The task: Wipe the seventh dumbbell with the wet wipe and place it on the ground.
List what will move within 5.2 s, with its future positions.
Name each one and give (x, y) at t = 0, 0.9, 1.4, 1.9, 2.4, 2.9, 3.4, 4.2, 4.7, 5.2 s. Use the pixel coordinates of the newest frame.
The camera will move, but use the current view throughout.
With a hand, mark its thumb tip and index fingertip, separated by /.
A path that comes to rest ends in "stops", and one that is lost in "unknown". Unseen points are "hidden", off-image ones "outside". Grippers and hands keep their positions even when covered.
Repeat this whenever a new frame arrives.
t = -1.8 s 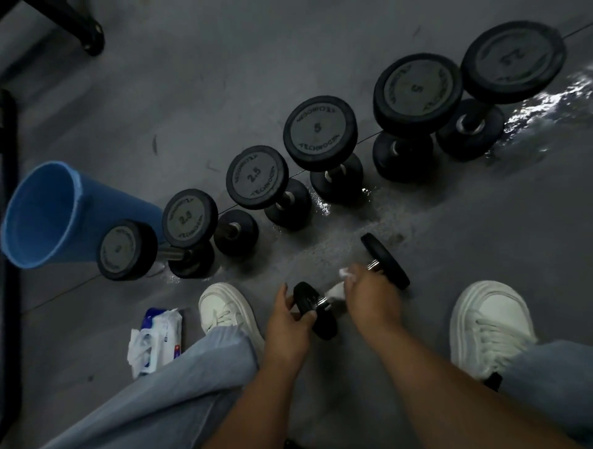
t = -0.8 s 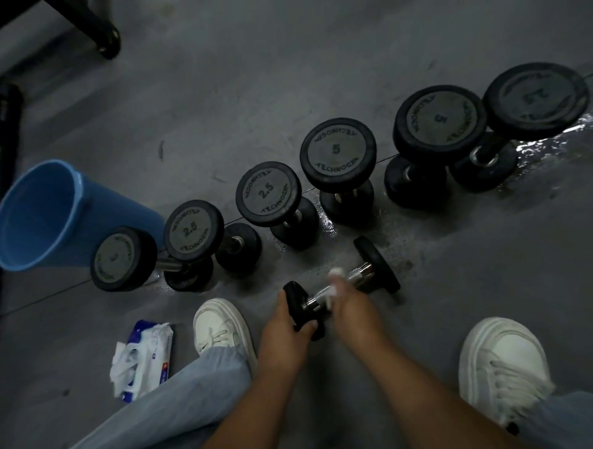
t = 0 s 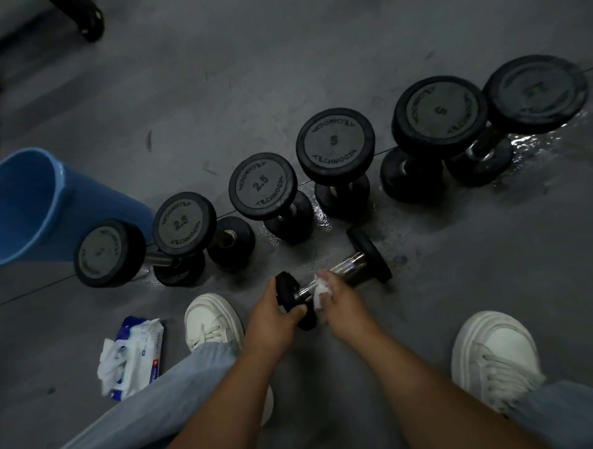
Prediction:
small black dumbbell with chrome handle: (334, 276) (344, 295) (356, 313) (355, 313) (331, 278) (319, 261) (318, 260) (342, 307) (349, 313) (354, 322)
crumpled white wet wipe: (321, 290) (330, 295) (329, 330) (373, 298) (348, 268) (308, 266) (302, 273) (347, 311) (352, 301) (333, 324)
left hand: (303, 310)/(292, 282) (310, 330)/(289, 306) (320, 341)/(303, 318) (318, 334)/(299, 314) (303, 307)/(274, 289) (299, 292)/(272, 270) (266, 274)/(264, 272) (299, 312)/(298, 324) (308, 326)/(300, 326) (309, 330)/(311, 345)
right hand: (323, 292)/(313, 271) (334, 296)/(326, 284) (328, 331)/(320, 329) (370, 312)/(366, 306) (341, 275)/(337, 264) (310, 269)/(303, 268) (304, 279)/(296, 275) (360, 318)/(348, 287) (339, 314)/(334, 303) (336, 341)/(341, 335)

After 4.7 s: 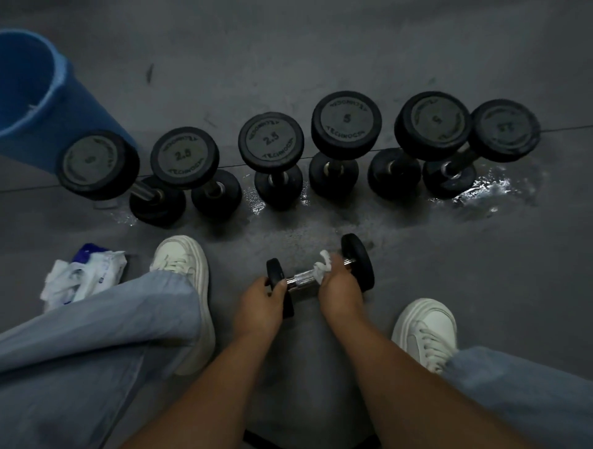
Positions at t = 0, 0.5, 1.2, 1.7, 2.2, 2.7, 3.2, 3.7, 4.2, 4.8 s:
small black dumbbell with chrome handle: (319, 275) (322, 283) (316, 266) (308, 243) (303, 235) (302, 232) (303, 232) (304, 234) (306, 238) (312, 254)
crumpled white wet wipe: (322, 267) (303, 282) (307, 258) (288, 245) (313, 226) (311, 227) (301, 225) (287, 240) (310, 237) (316, 252)
left hand: (281, 279)/(271, 280) (281, 282)/(278, 298) (282, 283)/(280, 270) (272, 248)/(268, 242) (269, 237)/(269, 232) (267, 227)/(266, 226) (268, 226)/(265, 225) (269, 231)/(265, 226) (271, 243)/(263, 235) (278, 270)/(269, 259)
right hand: (309, 275)/(306, 266) (303, 296)/(307, 293) (316, 266)/(310, 268) (294, 250)/(283, 240) (311, 235)/(302, 225) (314, 234)/(305, 224) (304, 231)/(295, 220) (290, 242)/(283, 230) (310, 238)/(303, 230) (316, 244)/(307, 264)

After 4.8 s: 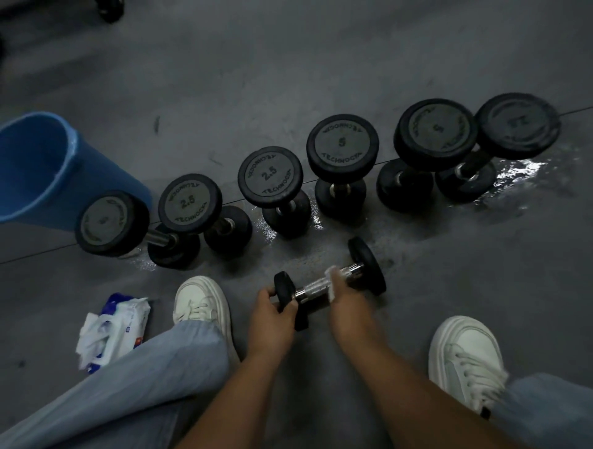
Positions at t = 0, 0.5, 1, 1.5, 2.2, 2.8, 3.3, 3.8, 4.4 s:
small black dumbbell with chrome handle: (328, 282) (330, 287) (334, 294) (333, 292) (321, 271) (311, 251) (311, 248) (312, 251) (324, 275)
crumpled white wet wipe: (331, 280) (332, 281) (323, 299) (313, 293) (325, 269) (318, 253) (319, 241) (291, 258) (308, 284)
left hand: (294, 303)/(284, 293) (295, 303)/(283, 300) (288, 296)/(285, 305) (299, 308)/(289, 301) (291, 293)/(276, 275) (272, 248)/(274, 252) (275, 251)/(271, 246) (279, 256)/(274, 250) (280, 271)/(282, 289)
right hand: (330, 272)/(323, 293) (328, 285)/(328, 289) (319, 285)/(313, 316) (310, 286)/(311, 308) (332, 275)/(332, 264) (324, 264)/(317, 236) (318, 245)/(314, 233) (294, 257)/(285, 253) (305, 283)/(305, 284)

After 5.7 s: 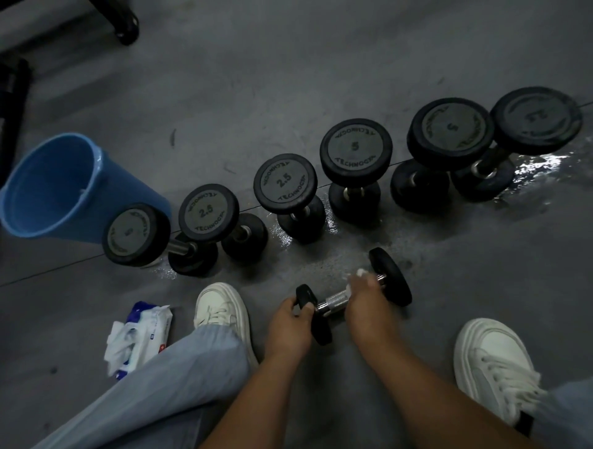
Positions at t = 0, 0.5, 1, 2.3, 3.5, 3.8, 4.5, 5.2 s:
small black dumbbell with chrome handle: (352, 295) (355, 301) (362, 311) (385, 360) (348, 287) (338, 272) stops
crumpled white wet wipe: (357, 278) (346, 288) (339, 311) (385, 343) (344, 280) (346, 262) (321, 273) (327, 262)
left hand: (310, 302)/(304, 296) (316, 315)/(309, 306) (311, 314)/(316, 322) (353, 401)/(352, 381) (310, 302)/(293, 287) (305, 282)/(289, 274) (306, 281)/(288, 268) (305, 280)/(287, 266)
right hand: (353, 293)/(348, 289) (359, 293)/(354, 281) (338, 328)/(328, 313) (401, 353)/(397, 338) (353, 285)/(348, 279) (349, 268)/(347, 264) (330, 280)/(323, 280) (338, 267)/(335, 263)

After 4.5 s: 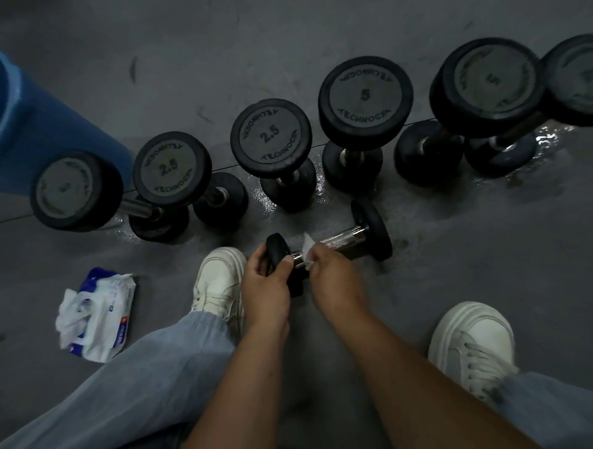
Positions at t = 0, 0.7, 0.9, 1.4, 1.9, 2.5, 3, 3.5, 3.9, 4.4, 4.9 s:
small black dumbbell with chrome handle: (328, 246) (328, 246) (328, 244) (327, 244) (330, 253) (339, 268) (339, 271) (344, 282) stops
crumpled white wet wipe: (309, 250) (317, 238) (305, 238) (336, 233) (325, 243) (352, 245) (325, 269) (329, 272) (331, 271) (325, 287) (339, 261)
left hand: (290, 258)/(270, 242) (290, 256)/(270, 240) (289, 256)/(270, 240) (289, 257)/(272, 239) (294, 274)/(273, 252) (294, 297)/(283, 270) (299, 308)/(287, 273) (299, 309)/(294, 300) (301, 299)/(295, 293) (285, 296)/(318, 314) (287, 276)/(314, 297)
right hand: (318, 258)/(311, 257) (328, 244)/(326, 240) (313, 253)/(308, 251) (334, 246)/(335, 240) (331, 245)/(321, 234) (348, 261)/(344, 240) (322, 280)/(315, 265) (317, 286)/(314, 283) (334, 293)/(326, 265) (305, 316)/(301, 307) (343, 260)/(335, 259)

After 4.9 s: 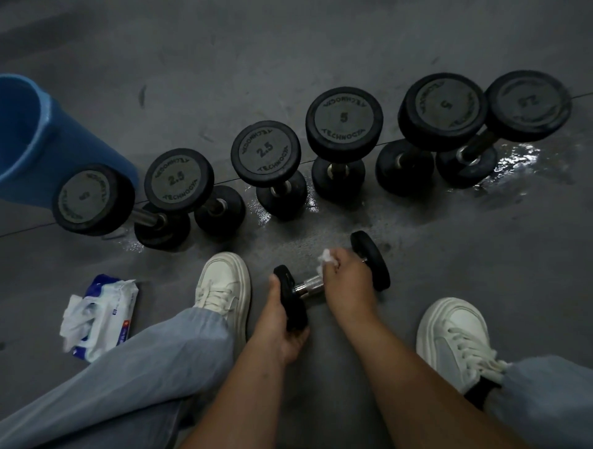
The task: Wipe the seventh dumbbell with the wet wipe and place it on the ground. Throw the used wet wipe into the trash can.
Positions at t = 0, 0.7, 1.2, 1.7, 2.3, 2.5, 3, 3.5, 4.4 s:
small black dumbbell with chrome handle: (331, 280) (331, 278) (337, 293) (342, 300) (324, 282) (331, 276) (580, 197) outside outside
crumpled white wet wipe: (326, 260) (339, 254) (297, 281) (345, 283) (429, 232) (436, 242) outside outside outside
left hand: (280, 274)/(305, 293) (282, 275)/(304, 294) (282, 290)/(320, 305) (296, 291)/(317, 311) (368, 312)/(311, 237) (368, 310)/(328, 223) outside/(590, 126) outside outside
right hand: (329, 259)/(323, 259) (333, 269)/(326, 266) (309, 295)/(301, 286) (346, 292)/(335, 288) (418, 295)/(413, 245) (418, 305)/(415, 248) outside outside outside

